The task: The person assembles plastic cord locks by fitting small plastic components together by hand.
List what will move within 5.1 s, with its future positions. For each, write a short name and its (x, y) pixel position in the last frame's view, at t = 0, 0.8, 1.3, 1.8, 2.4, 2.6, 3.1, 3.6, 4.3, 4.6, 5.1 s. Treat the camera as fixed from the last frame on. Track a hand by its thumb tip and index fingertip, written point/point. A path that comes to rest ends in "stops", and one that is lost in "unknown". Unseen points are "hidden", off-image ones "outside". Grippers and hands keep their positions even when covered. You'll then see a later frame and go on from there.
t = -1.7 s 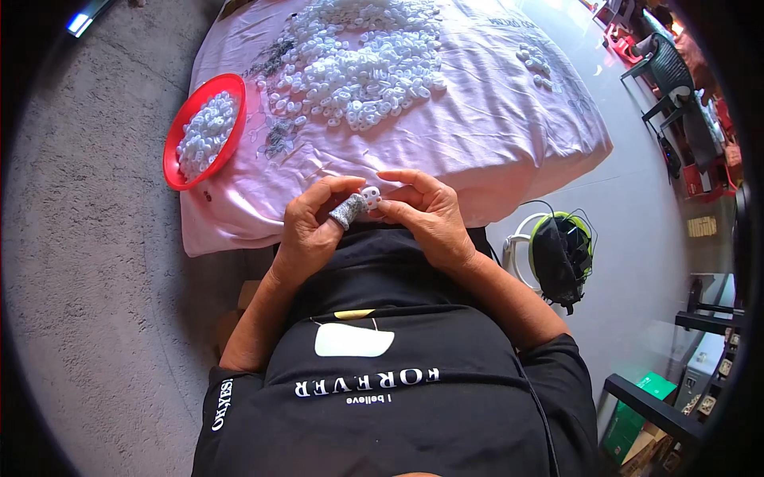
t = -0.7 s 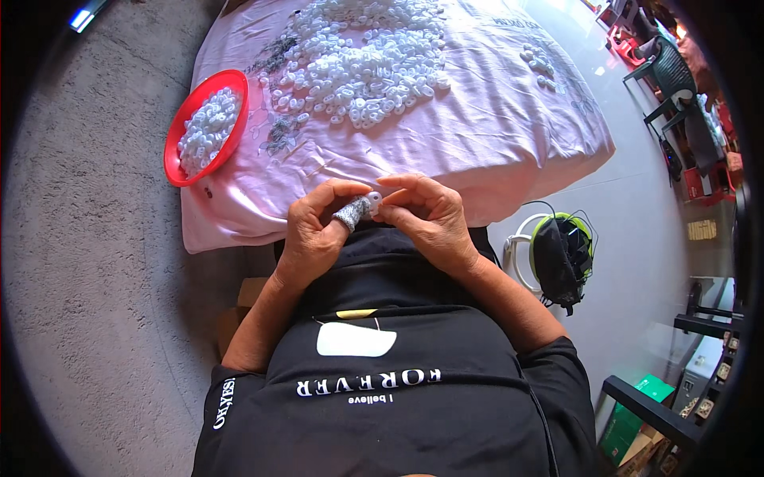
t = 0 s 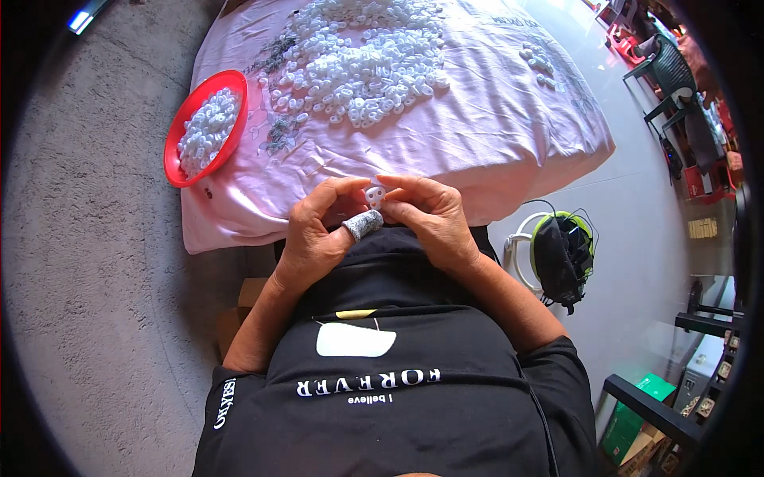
left hand: (365, 221)/(369, 186) (363, 218)/(370, 189) (355, 215)/(369, 193) (352, 213)/(365, 190) (355, 215)/(368, 193) (357, 218)/(369, 194) (361, 219)/(370, 190) (356, 215)/(372, 187) (361, 210)/(370, 199) stops

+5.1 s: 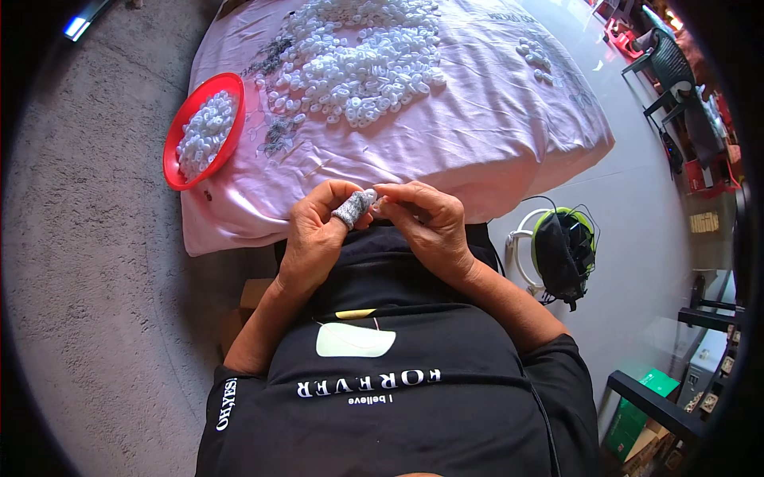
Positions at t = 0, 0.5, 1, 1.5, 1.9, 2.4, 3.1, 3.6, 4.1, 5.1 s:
white plastic cord lock: (369, 196) (367, 192) (368, 191) (369, 192) (373, 195) (377, 198) (378, 191) (380, 191) (381, 193) (384, 200)
left hand: (357, 205)/(366, 195) (355, 203)/(362, 192) (357, 199)/(362, 187) (354, 211)/(365, 188) (356, 211)/(368, 189) (357, 214)/(371, 192) (360, 214)/(374, 182) (359, 214)/(375, 180) (361, 213)/(376, 180) (359, 222)/(381, 187)

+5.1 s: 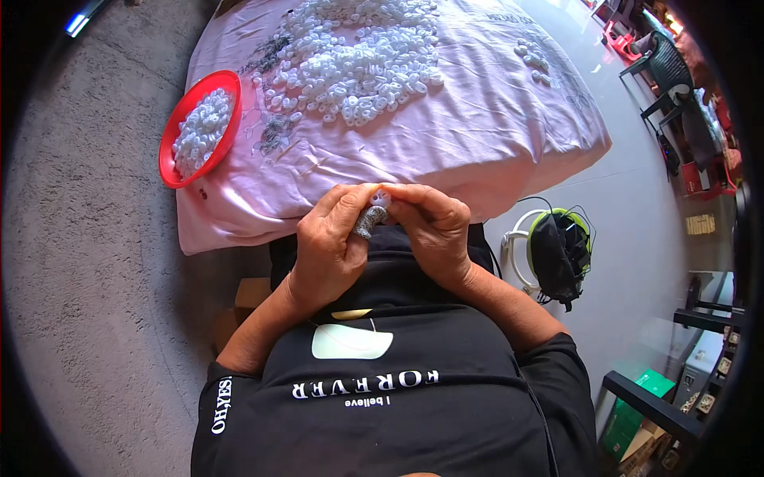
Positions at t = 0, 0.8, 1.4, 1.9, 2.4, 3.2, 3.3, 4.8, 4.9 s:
left hand: (355, 221)/(377, 186) (359, 219)/(378, 183) (358, 219)/(379, 187) (361, 218)/(377, 187) (362, 209)/(373, 185) (214, 135)/(214, 124) (215, 135)/(215, 124) (282, 154)/(284, 145) (281, 154)/(283, 145)
right hand: (389, 205)/(384, 190) (392, 204)/(387, 187) (397, 204)/(390, 193) (394, 201)/(388, 192) (390, 196)/(381, 187) (410, 159)/(401, 147) (422, 148)/(414, 135) (488, 96)/(492, 89) (488, 96)/(492, 89)

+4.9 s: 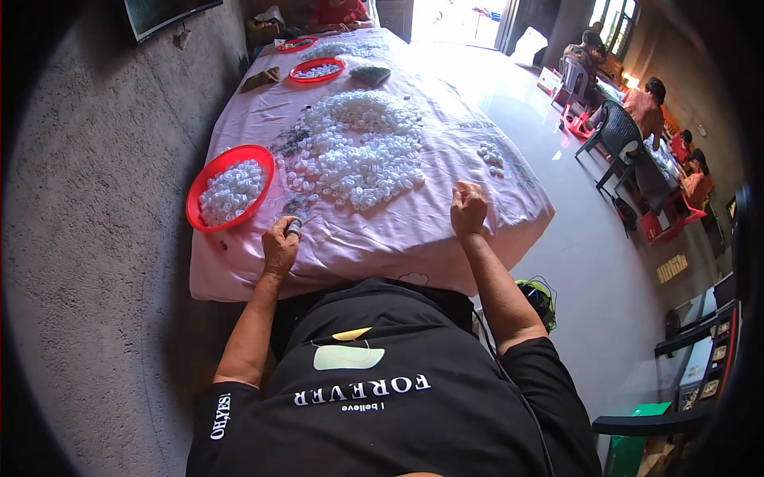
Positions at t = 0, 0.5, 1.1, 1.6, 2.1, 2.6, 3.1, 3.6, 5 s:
right hand: (457, 191)/(460, 186) (457, 191)/(459, 188) (442, 188)/(447, 185) (394, 173)/(399, 169) (353, 202)/(369, 173) (390, 173)/(386, 163) (335, 185)/(348, 165) (363, 214)/(358, 198) (381, 211)/(377, 185)

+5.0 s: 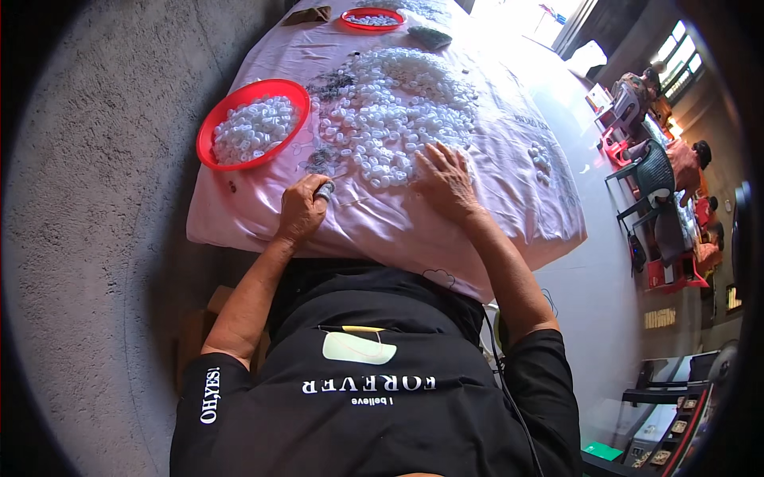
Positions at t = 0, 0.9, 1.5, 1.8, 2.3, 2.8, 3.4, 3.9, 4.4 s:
right hand: (417, 184)/(420, 155) (392, 189)/(393, 166) (431, 181)/(436, 159) (415, 173)/(424, 155) (399, 172)/(405, 154) (417, 184)/(412, 168) (428, 202)/(435, 177) (418, 208)/(427, 178) (406, 203)/(430, 171)

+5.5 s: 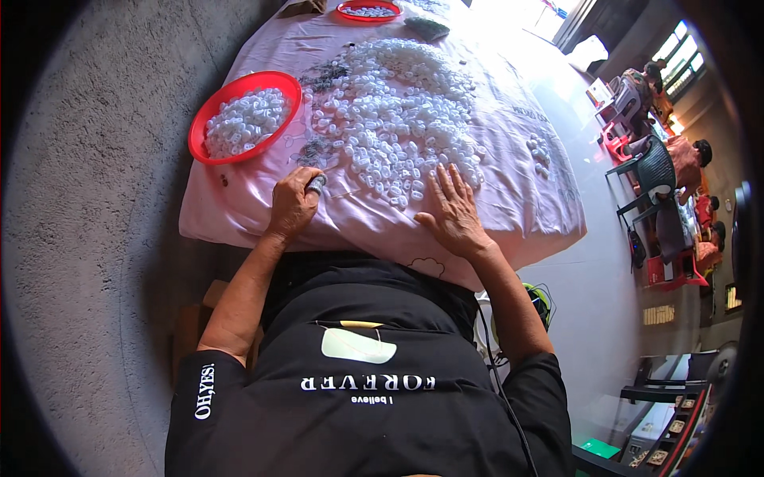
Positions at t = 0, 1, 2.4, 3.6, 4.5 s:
left hand: (310, 186)/(319, 173) (309, 186)/(319, 171) (385, 206)/(395, 198) (374, 200)/(383, 187) (376, 206)/(383, 200)
right hand: (418, 215)/(433, 174) (411, 205)/(416, 195) (415, 209)/(417, 201) (412, 201)/(413, 195) (394, 202)/(391, 205)

